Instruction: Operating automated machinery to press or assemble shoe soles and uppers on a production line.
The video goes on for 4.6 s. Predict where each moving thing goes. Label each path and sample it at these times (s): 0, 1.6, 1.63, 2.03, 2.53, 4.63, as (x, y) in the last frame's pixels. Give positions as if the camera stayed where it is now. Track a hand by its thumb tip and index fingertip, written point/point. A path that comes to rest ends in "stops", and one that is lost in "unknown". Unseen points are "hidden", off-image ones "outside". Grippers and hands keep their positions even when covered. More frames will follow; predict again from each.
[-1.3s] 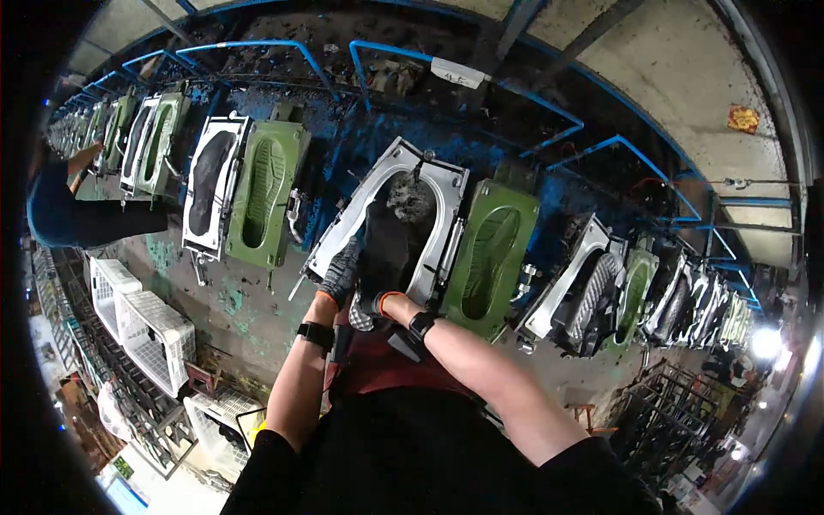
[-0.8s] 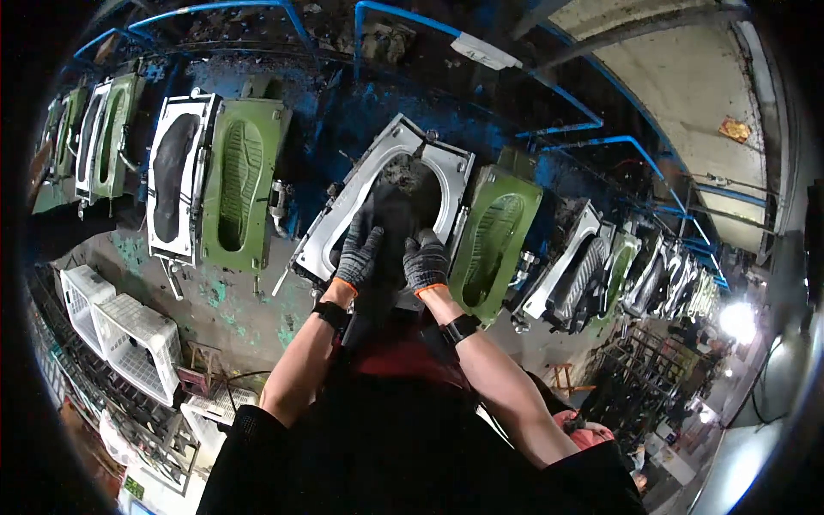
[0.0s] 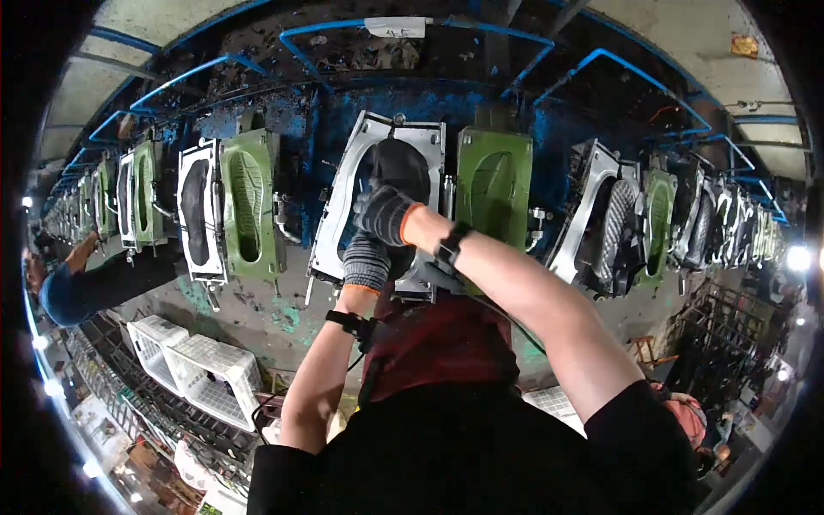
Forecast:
black fabric sole liner: (397, 200) (400, 218) stops
silver hinged mold frame: (376, 202) (381, 211) (400, 211) stops
left hand: (392, 233)/(391, 215) (371, 233)/(366, 231) (365, 225)/(359, 218) (429, 193)/(416, 159) (443, 175)/(441, 159) (339, 171)/(363, 180)
right hand: (386, 222)/(383, 215) (390, 294)/(408, 263) (381, 300)/(406, 265) (385, 320)/(401, 277) (386, 320)/(412, 274) (401, 324)/(405, 306)

